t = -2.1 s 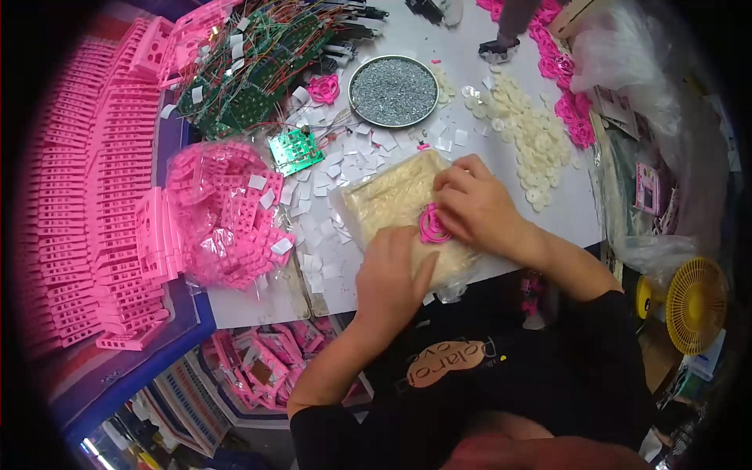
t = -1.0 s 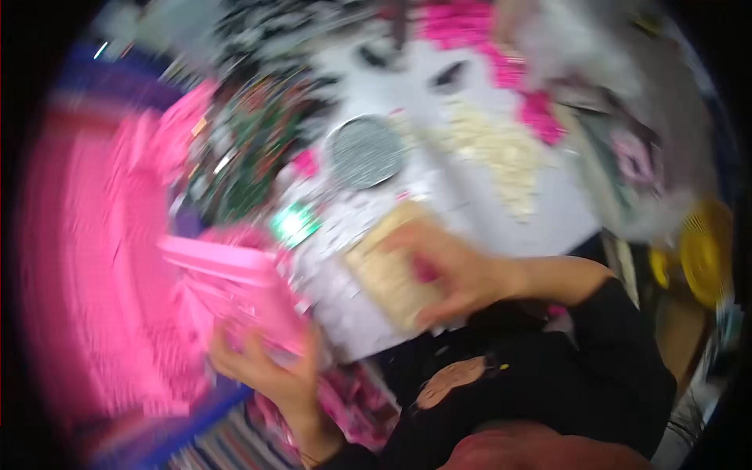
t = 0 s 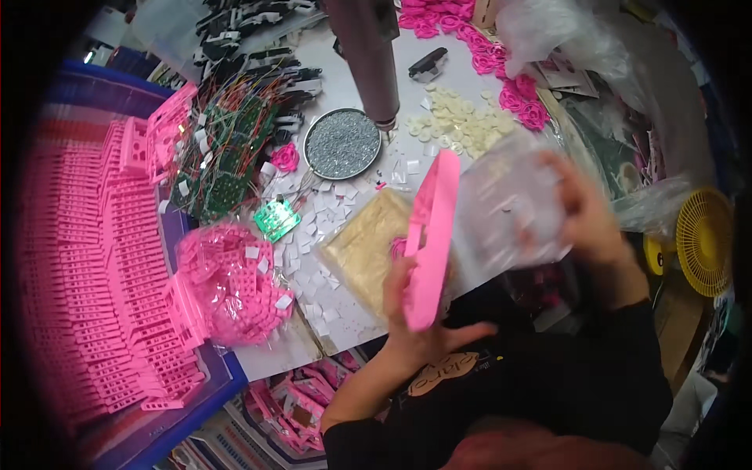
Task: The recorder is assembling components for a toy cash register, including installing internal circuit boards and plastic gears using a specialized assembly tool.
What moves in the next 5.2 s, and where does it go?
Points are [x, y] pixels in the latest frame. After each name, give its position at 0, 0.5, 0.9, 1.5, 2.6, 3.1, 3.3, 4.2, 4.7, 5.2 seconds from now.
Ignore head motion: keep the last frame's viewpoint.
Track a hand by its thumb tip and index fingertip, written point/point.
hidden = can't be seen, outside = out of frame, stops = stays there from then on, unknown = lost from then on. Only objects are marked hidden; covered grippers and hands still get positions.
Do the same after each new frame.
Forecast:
pink plastic front panel: [431, 239] [355, 245] [353, 262] [355, 280] [331, 263] [347, 216] [401, 256] [387, 252] stops
printed cartoon faceplate: [511, 207] [347, 281] [347, 288] [356, 293] [333, 279] [358, 242] [399, 281] hidden hidden hidden
left hand: [466, 309]/[444, 272] [324, 294]/[293, 278] [363, 295]/[292, 275] [352, 291]/[287, 279] [267, 290]/[283, 279] [328, 279]/[328, 265] [346, 269]/[345, 251] [398, 293]/[402, 262] [398, 295]/[401, 262] [396, 248]/[395, 256]
right hand: [545, 221]/[525, 156] [378, 294]/[362, 235] [373, 305]/[361, 251] [372, 303]/[349, 246] [397, 290]/[379, 264] [413, 245]/[389, 225] [416, 205]/[393, 202] [426, 259]/[394, 225] [448, 142]/[448, 135] [401, 242]/[398, 229]

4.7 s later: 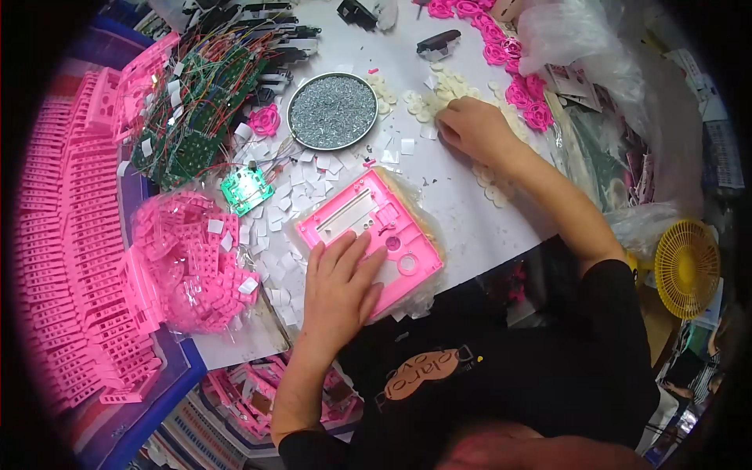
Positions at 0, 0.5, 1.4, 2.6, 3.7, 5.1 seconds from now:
hanging electric screwdriver: [468, 16] [468, 16] hidden [500, 107] [455, 221] outside
left hand: [374, 287]/[382, 252] [381, 237]/[379, 246] [386, 282]/[382, 251] [399, 261]/[392, 259] [401, 264]/[388, 245] [294, 329]/[285, 312]
right hand: [445, 128]/[445, 121] [390, 231]/[387, 216] [395, 238]/[396, 226] [421, 189]/[393, 134] [380, 266]/[381, 244] [386, 316]/[370, 305]

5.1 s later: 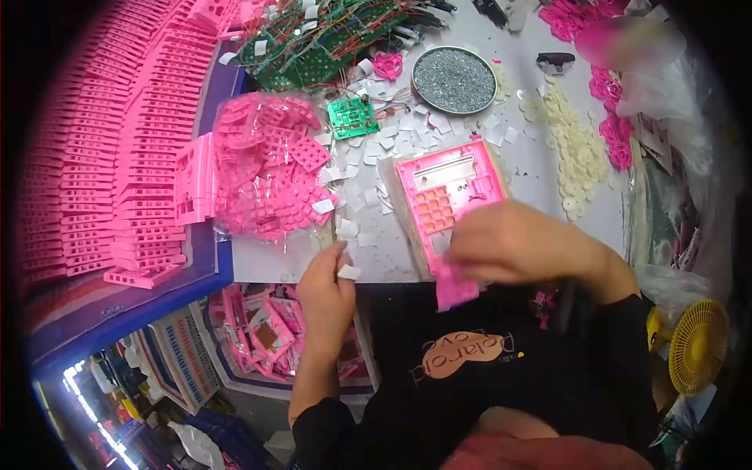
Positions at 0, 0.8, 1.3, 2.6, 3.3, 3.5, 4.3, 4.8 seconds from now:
pink button keypad: [456, 286] [444, 212] [440, 206] [440, 206] [440, 206] hidden hidden hidden
green and brown wired circuit board: [353, 116] [353, 116] hidden [349, 209] [491, 294] [458, 217] [443, 208] [439, 205]
left hand: [353, 261]/[350, 242] [353, 151]/[345, 148] [378, 161]/[371, 157] [337, 222]/[335, 197] [482, 317]/[490, 295] [448, 293]/[446, 251] [417, 263]/[412, 240] [446, 259]/[438, 229]
right hand: [462, 272]/[451, 256] [458, 291]/[434, 215] [443, 151]/[430, 140] [502, 162]/[499, 127] [517, 305]/[492, 272] [468, 213]/[448, 193] [450, 199]/[437, 181] [468, 254]/[452, 213]

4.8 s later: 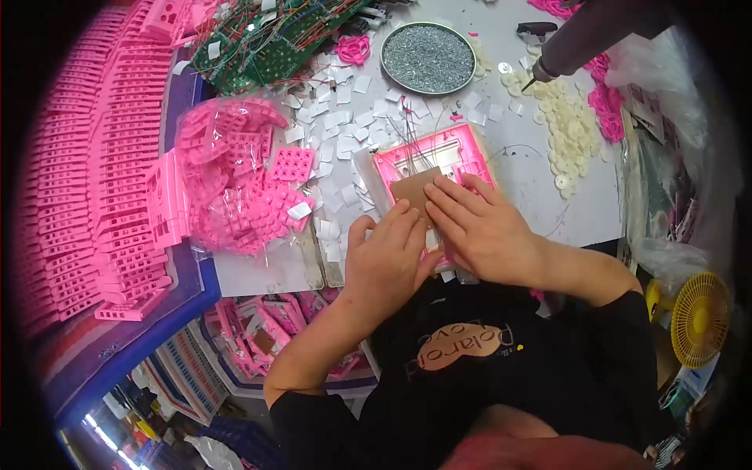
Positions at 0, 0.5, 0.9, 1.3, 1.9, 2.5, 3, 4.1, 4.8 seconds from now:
hanging electric screwdriver: [593, 33] [593, 33] [593, 33] [593, 33] [625, 174] [627, 128] [580, 123] [571, 177] [524, 224]
left hand: [434, 253]/[423, 224] [425, 69]/[416, 66] [410, 32]/[387, 45] [431, 116]/[417, 116] [456, 224]/[455, 217] [421, 69]/[414, 67] [408, 40]/[398, 48] [432, 224]/[427, 217] [415, 234]/[411, 235]
right hand: [456, 246]/[435, 205] [450, 240]/[431, 204] [453, 239]/[433, 209] [581, 6]/outside [530, 239]/[504, 139] [560, 148]/[542, 77] [477, 168]/[470, 107] [446, 245]/[435, 182] [424, 252]/[422, 230]

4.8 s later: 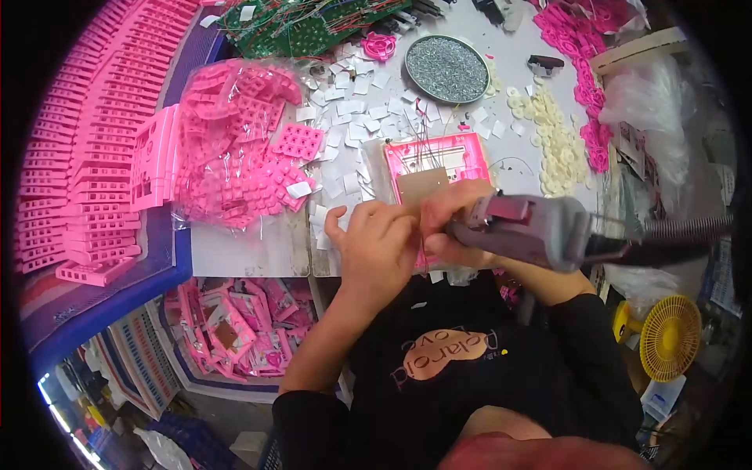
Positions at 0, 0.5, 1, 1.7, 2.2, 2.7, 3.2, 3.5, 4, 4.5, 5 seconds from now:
hanging electric screwdriver: [519, 228] [558, 178] [476, 158] [567, 48] stops
left hand: [411, 229]/[409, 229] [418, 222]/[407, 219] [410, 284]/[400, 279] [418, 244]/[421, 237] [413, 230]/[411, 206] [410, 232]/[406, 223] [415, 231]/[416, 225] [413, 226]/[413, 220] [409, 237]/[415, 227] [415, 243]/[411, 235] [416, 246]/[418, 235]
right hand: [425, 244]/[427, 222] [435, 224]/[437, 171] [380, 199]/[392, 189] [434, 220]/[412, 199] [427, 211]/[422, 201] [432, 208]/[428, 196] [436, 235]/[431, 219] [436, 248]/[435, 238] [440, 250]/[438, 239] stops

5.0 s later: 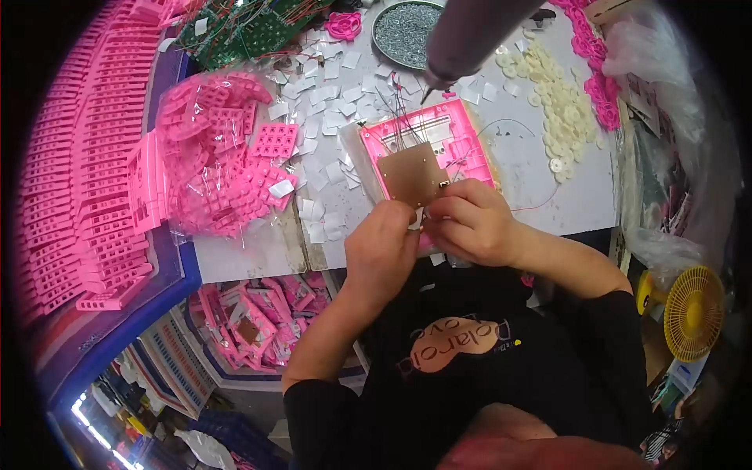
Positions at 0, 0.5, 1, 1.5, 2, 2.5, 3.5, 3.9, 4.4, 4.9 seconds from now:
left hand: [412, 229]/[411, 219] [359, 202]/[352, 202] [360, 208]/[359, 178] [397, 215]/[394, 189] [448, 236]/[451, 196] [444, 242]/[450, 233] [452, 252]/[477, 227] [399, 124]/[395, 115] [412, 131]/[410, 121] [422, 141]/[421, 137]
right hand: [440, 232]/[437, 223] [448, 240]/[442, 230] [435, 234]/[423, 213] [451, 246]/[434, 222] [480, 222]/[472, 210] [483, 230]/[483, 221] [426, 136]/[440, 133] [422, 138]/[428, 129] [437, 129]/[429, 114] [455, 182]/[450, 169]

